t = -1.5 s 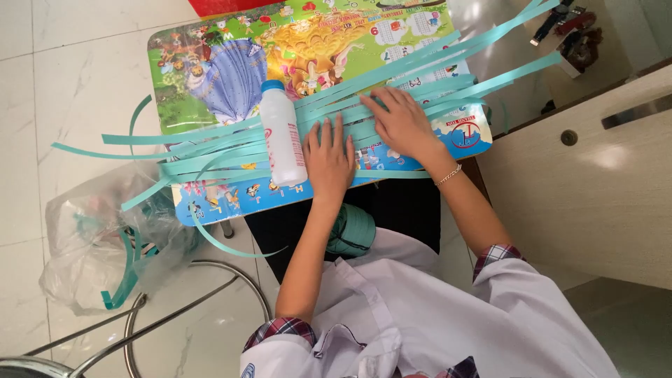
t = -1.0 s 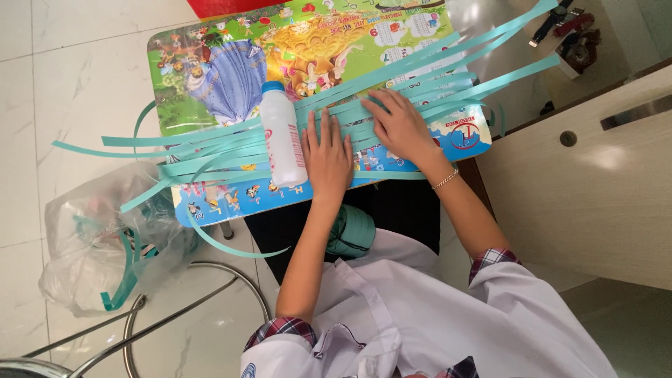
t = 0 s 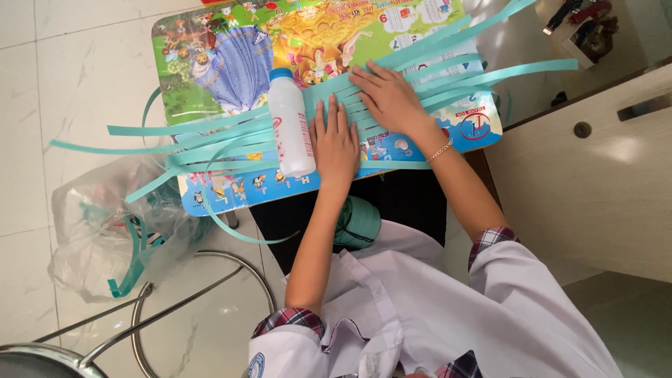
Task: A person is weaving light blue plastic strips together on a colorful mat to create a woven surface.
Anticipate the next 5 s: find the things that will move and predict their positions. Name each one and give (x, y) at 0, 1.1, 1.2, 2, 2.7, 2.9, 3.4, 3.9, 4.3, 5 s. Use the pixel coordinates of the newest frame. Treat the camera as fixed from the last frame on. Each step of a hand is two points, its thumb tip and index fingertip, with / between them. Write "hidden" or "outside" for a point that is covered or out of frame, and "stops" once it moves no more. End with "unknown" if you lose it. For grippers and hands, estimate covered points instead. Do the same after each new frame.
left hand: (354, 123)/(340, 103) (353, 120)/(341, 104) (352, 120)/(340, 98) (308, 178)/(284, 165) (275, 172)/(270, 163) (278, 169)/(276, 155) (277, 173)/(273, 150) (279, 172)/(277, 158) (281, 172)/(279, 156) (285, 167)/(275, 156)
right hand: (360, 93)/(349, 75) (457, 109)/(440, 113) (453, 119)/(437, 121) (445, 133)/(435, 121) (368, 148)/(359, 141) (366, 150)/(359, 144) (358, 149)/(351, 131) stops

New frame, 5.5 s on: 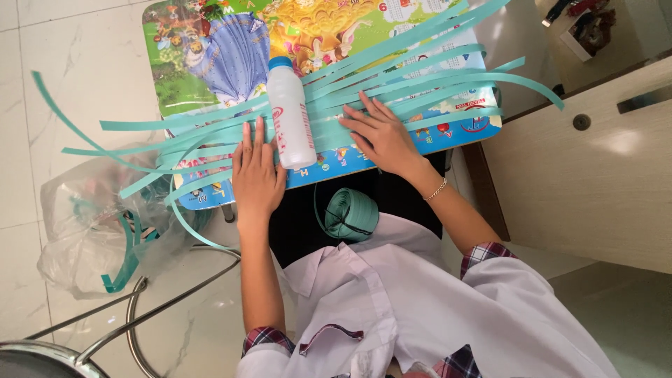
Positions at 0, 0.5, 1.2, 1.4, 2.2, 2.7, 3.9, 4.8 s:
left hand: (282, 158)/(272, 149) (283, 159)/(273, 151) (281, 160)/(273, 147) (283, 158)/(274, 148) (265, 151)/(259, 125) (229, 124)/(228, 105) (270, 104)/(279, 96) (271, 103)/(254, 70)
right hand: (350, 134)/(339, 123) (351, 133)/(338, 119) (351, 131)/(340, 113) (352, 122)/(343, 108) (349, 107)/(344, 93) (335, 108)/(328, 80) (326, 102)/(322, 65) (331, 107)/(329, 80)

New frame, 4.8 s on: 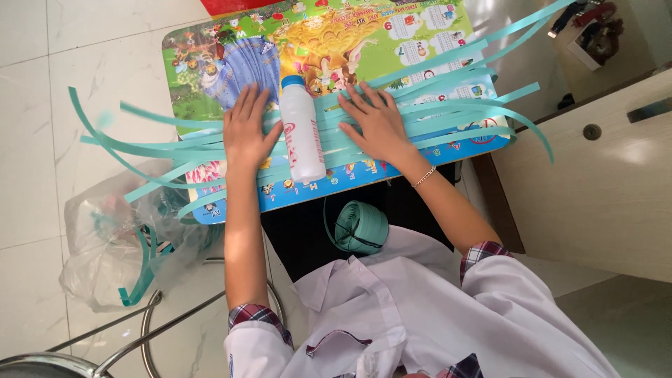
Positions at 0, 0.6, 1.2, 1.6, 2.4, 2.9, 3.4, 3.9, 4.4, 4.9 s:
light blue plastic strip: hidden hidden hidden hidden (389, 258) (478, 185) (396, 240) (399, 250) (380, 270) (365, 307)
left hand: (283, 122)/(267, 92) (244, 255)/(262, 256) (157, 241)/(137, 252) (159, 242)/(146, 247) (385, 266)/(381, 268) (392, 276)/(395, 273) (399, 206)/(397, 204) (402, 213)/(401, 218) (389, 234)/(387, 233) (164, 246)/(177, 238)
right hand: (340, 125)/(338, 99) (346, 123)/(343, 109) (351, 224)/(345, 222) (353, 227)/(348, 225) (406, 237)/(364, 231) (485, 194)/(435, 188) (395, 242)/(382, 267) (421, 180)/(418, 172) (394, 196)/(382, 190) (382, 231)/(370, 235)

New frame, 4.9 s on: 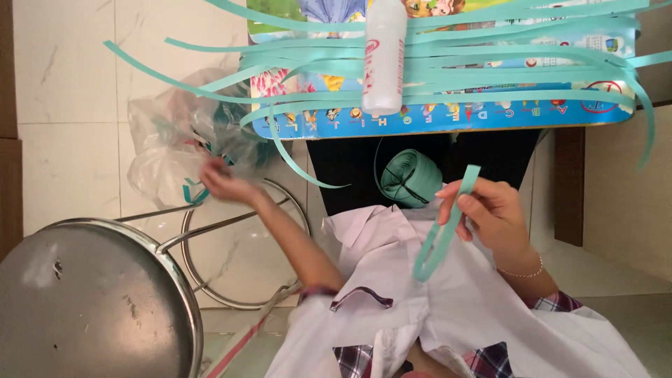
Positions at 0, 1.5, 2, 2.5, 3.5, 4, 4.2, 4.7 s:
light blue plastic strip: (422, 273) (384, 240) (385, 245) (386, 246) (385, 240) (338, 225) (300, 233) (301, 233)
darker teal plastic strip: hidden hidden hidden hidden (209, 205) (285, 261) (250, 271) (240, 244)
left hand: (205, 169)/(219, 164) (205, 149)/(201, 149) (199, 151)/(184, 146) (183, 154)/(170, 146) (199, 188)/(206, 182) (288, 257)/(289, 240) (228, 271)/(251, 261) (245, 261)/(250, 254)
right hand: (461, 196)/(443, 199) (407, 210)/(390, 210) (414, 214)/(399, 212) (410, 219)/(395, 217) (407, 219)/(393, 217) (355, 239)/(348, 241) (330, 256)/(321, 261) (310, 265)/(298, 235)

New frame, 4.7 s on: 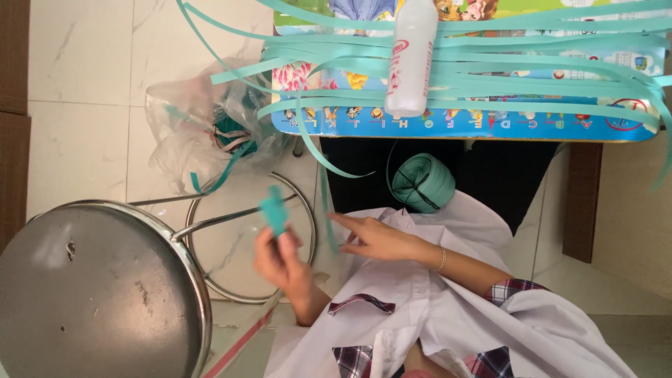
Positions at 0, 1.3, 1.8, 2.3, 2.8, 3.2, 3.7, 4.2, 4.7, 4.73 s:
light blue plastic strip: (328, 215) (342, 194) stops
darker teal plastic strip: (276, 218) (483, 174) (471, 165) (452, 168) (434, 164) (437, 160) (431, 157) (433, 155) (438, 151) (438, 152)
left hand: (281, 236)/(285, 230) (490, 155)/(498, 168) (479, 139)/(483, 150) (464, 136)/(462, 158) (449, 127)/(423, 129) (450, 118)/(426, 119) (448, 111)/(430, 110) (440, 121)/(425, 126) (479, 126)/(474, 94) (484, 126)/(473, 92)
right hand: (340, 247)/(330, 217) (542, 105)/(541, 97) (540, 106)/(537, 96) (504, 95)/(504, 88) (473, 89)/(474, 85) (478, 85)/(469, 82) (462, 93)/(463, 82) stops

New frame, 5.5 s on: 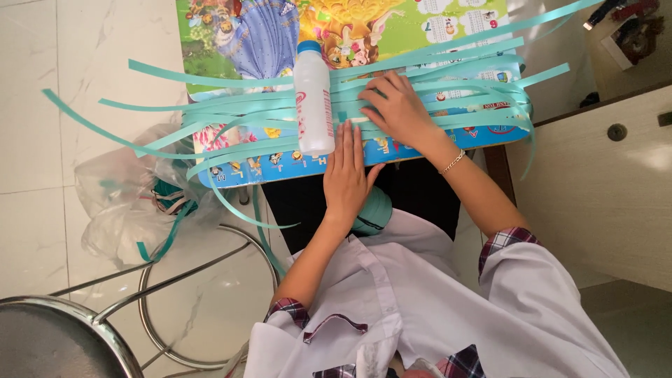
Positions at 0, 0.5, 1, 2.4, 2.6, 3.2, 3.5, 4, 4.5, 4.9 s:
left hand: (386, 161)/(358, 127) (384, 161)/(358, 127) (384, 162)/(357, 128) (383, 162)/(356, 128) (383, 162)/(356, 127) (384, 164)/(357, 127) (378, 165)/(358, 127) (367, 184)/(353, 163) (349, 175)/(343, 168) (355, 166)/(350, 164)
right hand: (364, 105)/(362, 98) (357, 112)/(357, 101) (354, 102)/(360, 103) (358, 100)/(339, 106) (357, 101)/(339, 103) (367, 108)/(351, 111) (368, 113)/(369, 111) (364, 100)/(361, 105) stops

